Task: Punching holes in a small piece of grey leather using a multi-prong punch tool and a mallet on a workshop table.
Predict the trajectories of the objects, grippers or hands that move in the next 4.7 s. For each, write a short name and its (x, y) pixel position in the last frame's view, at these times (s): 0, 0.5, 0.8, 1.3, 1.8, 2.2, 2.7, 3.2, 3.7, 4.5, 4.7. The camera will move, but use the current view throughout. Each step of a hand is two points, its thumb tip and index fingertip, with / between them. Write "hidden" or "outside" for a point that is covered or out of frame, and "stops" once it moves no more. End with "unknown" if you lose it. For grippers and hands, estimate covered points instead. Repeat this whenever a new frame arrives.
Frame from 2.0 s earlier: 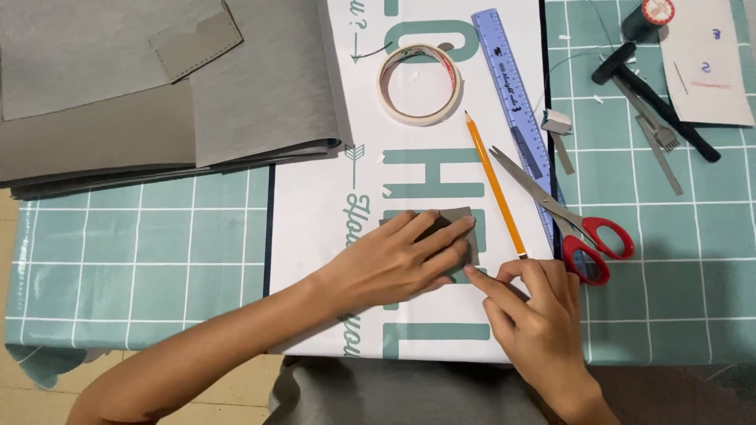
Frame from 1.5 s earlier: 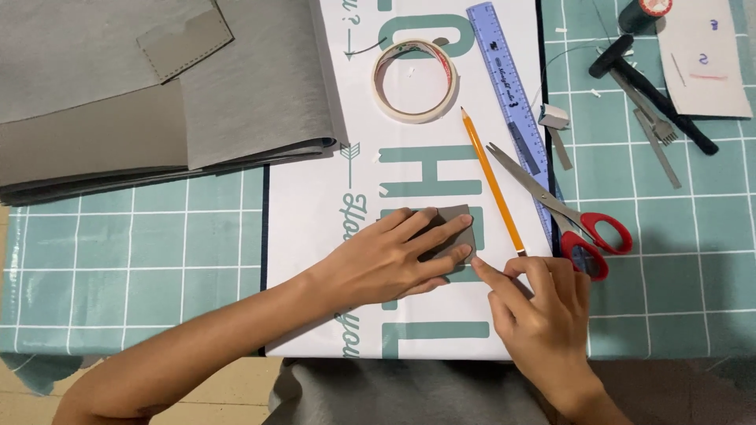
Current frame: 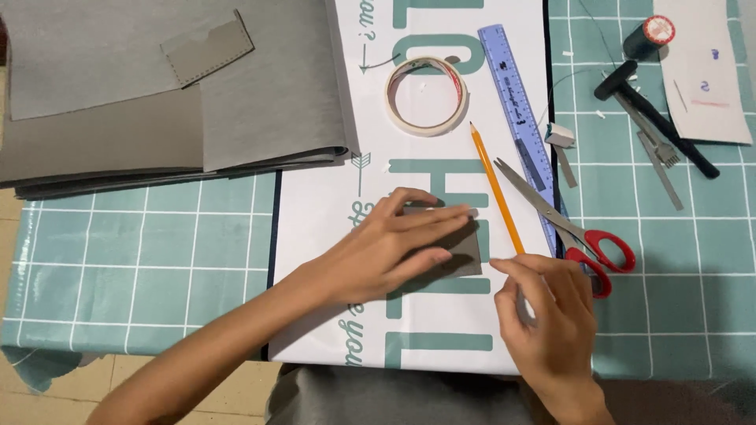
small grey leather piece without stitch holes: (439, 246) (434, 249) (433, 248) (432, 250) (432, 252) (432, 251) (432, 252) (442, 251) (450, 262) (441, 246) (442, 246)
orange pencil: (500, 197) (500, 197) (500, 197) (500, 197) (500, 197) (500, 197) (480, 209) (505, 195) stops
left hand: (444, 258)/(465, 213) (384, 259)/(387, 229) (383, 262)/(386, 230) (379, 301)/(377, 281) (404, 290)/(399, 263) (392, 279)/(399, 264) (413, 274)/(401, 228) (387, 253)/(402, 259) (431, 274)/(440, 265) (493, 333)/(473, 266) (488, 320)/(476, 264)
right hand: (517, 274)/(499, 261) (436, 266)/(397, 234) (435, 268)/(398, 235) (432, 272)/(401, 230) (502, 283)/(455, 265) (508, 271)/(456, 236) (515, 258)/(504, 268) (511, 242)/(520, 225) (474, 263)/(475, 264) (528, 267)/(491, 244) (521, 282)/(490, 271)

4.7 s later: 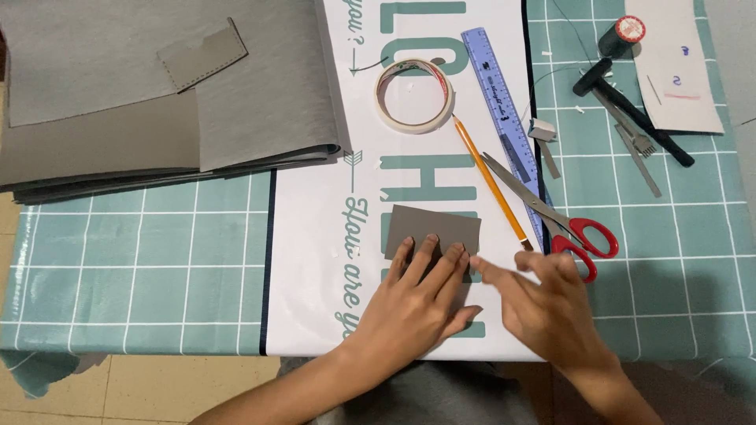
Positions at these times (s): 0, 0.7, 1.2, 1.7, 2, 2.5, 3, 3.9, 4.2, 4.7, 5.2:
small grey leather piece without stitch holes: (432, 238) (431, 238) (463, 235) (467, 177) (390, 180) (379, 204) (426, 167) stops
left hand: (479, 308)/(465, 254) (449, 274)/(456, 258) (426, 219)/(437, 204) (344, 289)/(347, 279) (337, 283)/(337, 272) (305, 276)/(313, 264) (345, 265)/(354, 247) (296, 250)/(306, 240) (303, 250)/(310, 237) (325, 251)/(334, 235) (329, 247)/(339, 233)
right hand: (510, 272)/(480, 262) (525, 254)/(533, 260) (498, 268)/(555, 173) (476, 180)/(469, 170) (416, 185)/(380, 169) (425, 221)/(377, 189) (434, 172)/(437, 142) (347, 247)/(348, 241) (344, 231)/(353, 238) (591, 99)/(596, 94) (584, 105)/(607, 109)

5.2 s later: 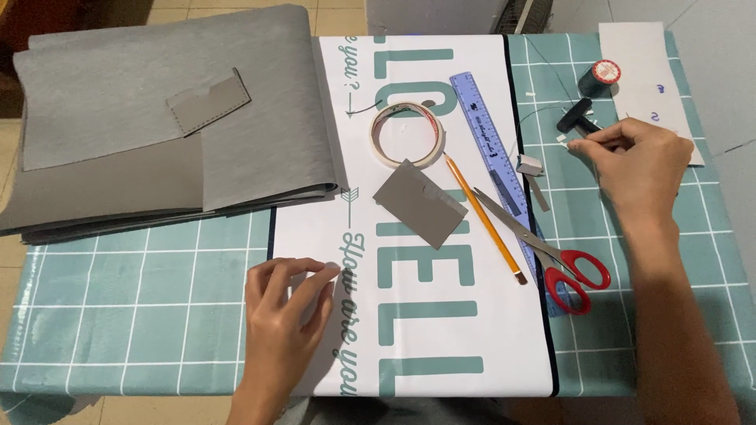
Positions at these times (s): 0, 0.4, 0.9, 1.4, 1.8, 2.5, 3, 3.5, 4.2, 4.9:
semicircular grey leather scrap: (429, 104) (429, 104) (429, 104) (429, 104) (429, 104) (429, 104) (429, 104) (429, 104) (425, 105) (481, 104)
tiny white paper scrap: hidden hidden hidden (397, 128) (401, 118) (560, 175) stops
left hand: (326, 283)/(335, 269) (316, 288)/(320, 265) (338, 263)/(311, 267) (342, 209)/(345, 204) (342, 215)/(349, 209) (342, 206)/(346, 209) (348, 211)/(347, 213) (353, 210)/(348, 214) (354, 218)/(349, 219) (353, 219)/(348, 222)
right hand: (568, 140)/(590, 145) (579, 141)/(580, 134) (514, 140)/(528, 137) (403, 131)/(405, 126) (402, 117)/(410, 115) (569, 174)/(574, 169) (567, 170)/(569, 164) (554, 155)/(556, 150) (426, 105)/(425, 101) (484, 106)/(481, 105)

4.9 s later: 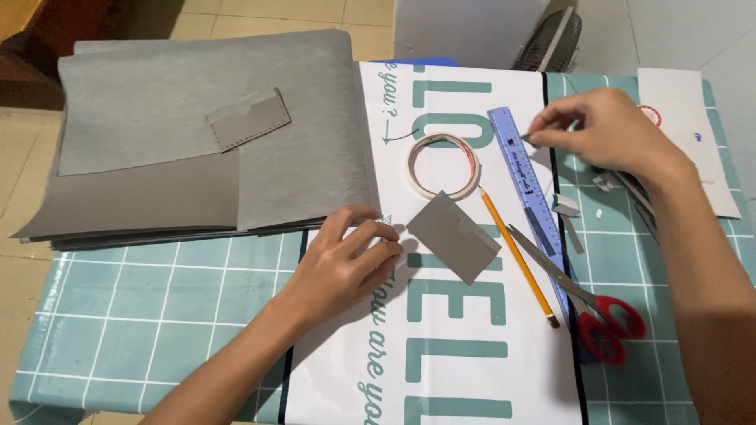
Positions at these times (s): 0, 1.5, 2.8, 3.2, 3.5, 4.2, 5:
small grey leather piece without stitch holes: (454, 237) (454, 237) (454, 237) (454, 237) (454, 237) (454, 237) (429, 259)
eraser in a grey sleeve: (567, 205) (682, 154) (687, 158) stops
short dark thread offcut: (405, 137) (405, 137) (397, 122) hidden hidden hidden hidden
semicircular grey leather scrap: (526, 138) (575, 193) stops
left hand: (397, 247)/(393, 251) (394, 241)/(395, 244) (379, 232)/(383, 244) (387, 239)/(397, 249) (404, 247)/(385, 254) (388, 247)/(404, 247) (421, 286)/(431, 271)
right hand: (531, 141)/(527, 139) (669, 157)/(687, 149) (413, 120)/(414, 125) (693, 181)/(684, 184) (691, 189)/(690, 193) (641, 201)/(646, 212) (640, 208)/(650, 214)

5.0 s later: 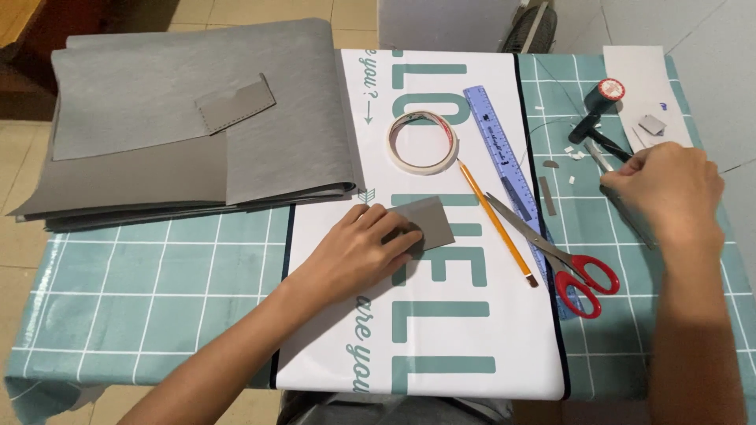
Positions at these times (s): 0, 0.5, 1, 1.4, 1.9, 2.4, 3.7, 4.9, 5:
metal multi-prong punch: (610, 172) hidden hidden hidden (445, 243) (446, 240) (439, 233) stops
left hand: (407, 253)/(415, 236) (358, 200)/(379, 216) (414, 230)/(413, 226) (434, 243)/(423, 237) (442, 266)/(434, 253) (446, 273)/(438, 260) (501, 293)/(487, 286) (410, 258)/(422, 238) (412, 258)/(422, 238)
right hand: (614, 176)/(624, 182) (592, 222)/(580, 196) (445, 222)/(437, 209) (430, 248)/(428, 250) (431, 261)/(439, 262) (430, 273)/(441, 268) (371, 363)/(420, 310) (545, 196)/(547, 181) (524, 186)/(526, 173)

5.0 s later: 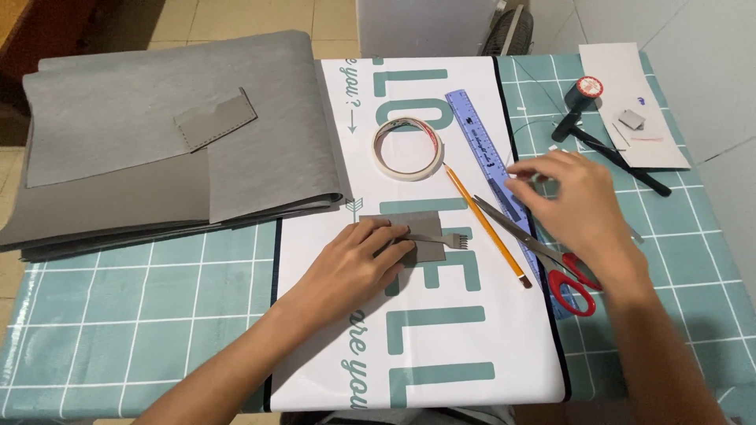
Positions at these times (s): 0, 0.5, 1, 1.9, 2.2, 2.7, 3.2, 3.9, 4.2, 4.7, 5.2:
small grey leather piece without stitch holes: (402, 237) (403, 238) (403, 238) (403, 238) (403, 238) (406, 241) (414, 258) stops
metal multi-prong punch: (428, 238) (431, 240) (412, 231) (382, 219) (418, 211) (466, 180) (465, 193) (451, 198) stops
left hand: (401, 264)/(410, 243) (398, 239)/(402, 225) (411, 224)/(407, 220) (387, 206)/(384, 191) (423, 208)/(420, 191) (416, 263)/(429, 249) (436, 303)/(436, 258) (428, 288)/(436, 263) (423, 285)/(436, 263) stops
right hand: (508, 184)/(509, 172) (513, 197)/(510, 185) (554, 186)/(549, 172) (550, 157)/(554, 148) (435, 241)/(435, 230) (469, 215)/(469, 195) (454, 210)/(455, 201) (448, 205)/(448, 212) (449, 203)/(450, 211) (441, 214)/(444, 215) (445, 221)/(452, 219)

